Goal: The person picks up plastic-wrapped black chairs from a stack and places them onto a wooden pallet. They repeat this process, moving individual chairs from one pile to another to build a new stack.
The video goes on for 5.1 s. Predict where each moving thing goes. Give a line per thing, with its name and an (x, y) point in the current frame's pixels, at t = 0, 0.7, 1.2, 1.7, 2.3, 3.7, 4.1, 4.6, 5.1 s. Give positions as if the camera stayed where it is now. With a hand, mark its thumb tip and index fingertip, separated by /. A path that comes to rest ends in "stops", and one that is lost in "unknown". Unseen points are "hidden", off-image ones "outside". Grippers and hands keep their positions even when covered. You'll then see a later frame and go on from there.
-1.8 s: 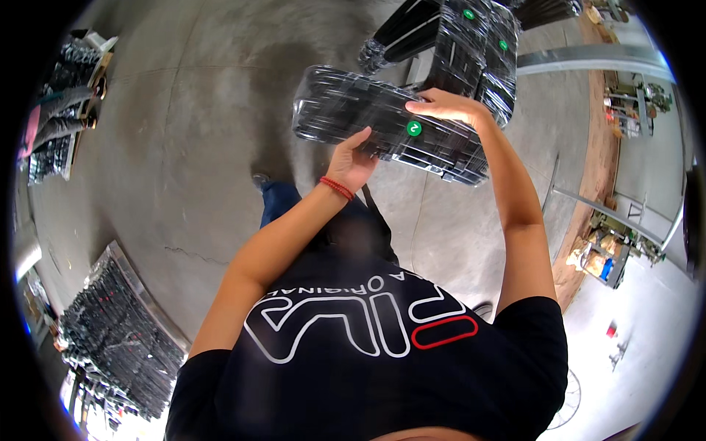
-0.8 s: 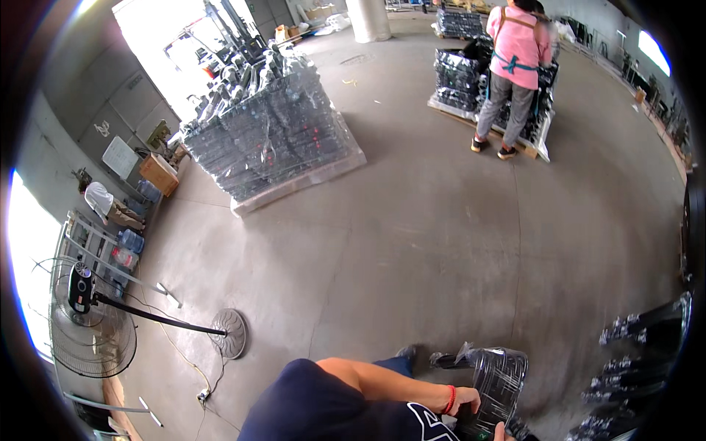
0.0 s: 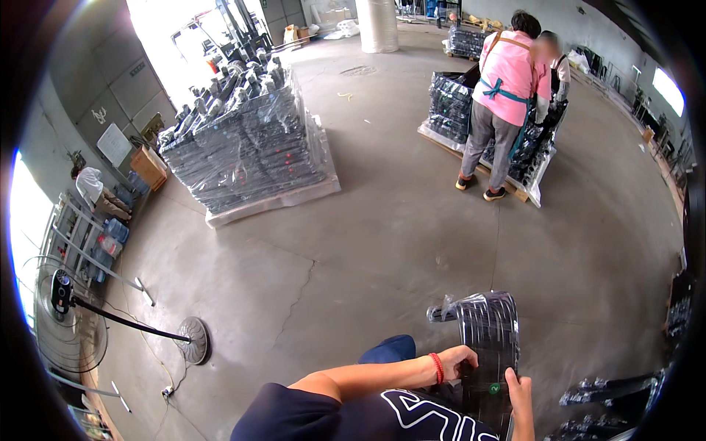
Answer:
plastic-wrapped black chair frame bundle: (491, 369) (512, 295) (498, 278) (501, 273) (540, 262) (471, 231) (471, 231) hidden hidden
left hand: (476, 363)/(478, 362) (510, 264)/(513, 265) (506, 246)/(507, 247) (513, 244)/(513, 246) (524, 243)/(526, 250) (576, 298)/(575, 304) (484, 413)/(475, 415) outside outside
right hand: (508, 371)/(511, 390) (536, 269)/(543, 288) (535, 246)/(536, 266) (539, 244)/(538, 262) (565, 240)/(564, 250) (569, 296)/(571, 286) (478, 403)/(482, 403) outside outside

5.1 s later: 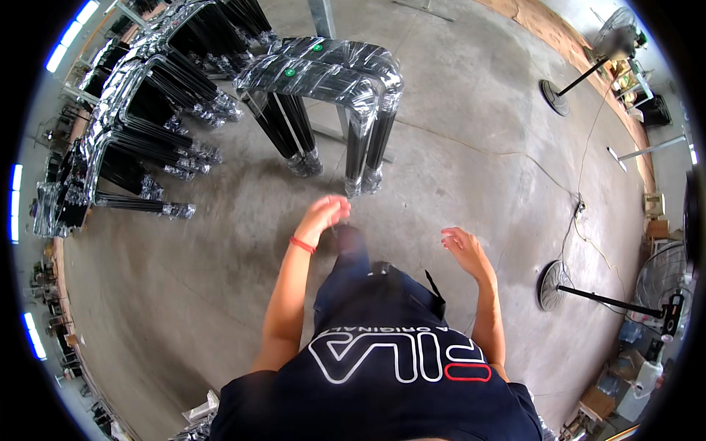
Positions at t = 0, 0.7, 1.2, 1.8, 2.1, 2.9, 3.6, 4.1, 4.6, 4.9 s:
plastic-wrapped black chair frame bundle: (307, 80) (308, 88) (289, 112) (264, 159) (237, 195) (167, 325) (187, 402) (210, 426) outside outside
left hand: (337, 202)/(345, 202) (334, 100)/(334, 99) (319, 127)/(316, 115) (285, 182)/(282, 171) (258, 224)/(255, 214) (180, 343)/(178, 336) (188, 412)/(187, 412) (198, 432)/(199, 432) outside (236, 424)/(243, 426)
right hand: (449, 239)/(446, 232) (357, 136)/(355, 134) (314, 94)/(317, 85) (262, 152)/(269, 156) (233, 199)/(238, 196) (160, 333)/(164, 329) (176, 412)/(179, 408) (192, 436)/(196, 431) outside outside

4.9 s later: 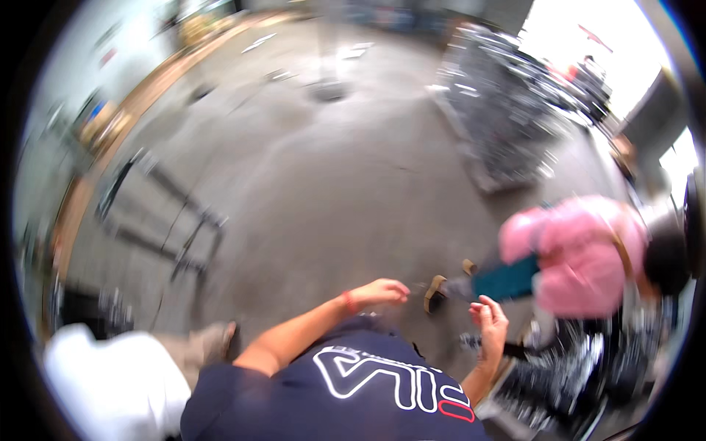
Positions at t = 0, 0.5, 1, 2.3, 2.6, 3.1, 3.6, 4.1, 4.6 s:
plastic-wrapped black chair frame bundle: (116, 187) (116, 187) (116, 187) (125, 205) (131, 213) (151, 243) (238, 300) (449, 384) (554, 381)
left hand: (397, 294)/(406, 291) (205, 243)/(213, 238) (135, 251)/(138, 247) (129, 203)/(134, 200) (134, 205)/(135, 202) (151, 230)/(149, 228) (217, 268)/(208, 285) (424, 369)/(423, 389) (539, 373)/(538, 385)
right hand: (484, 304)/(482, 296) (267, 230)/(266, 232) (144, 185)/(147, 188) (123, 202)/(127, 199) (134, 205)/(141, 201) (144, 235)/(147, 228) (217, 307)/(208, 308) (439, 402)/(413, 410) (545, 391)/(526, 401)

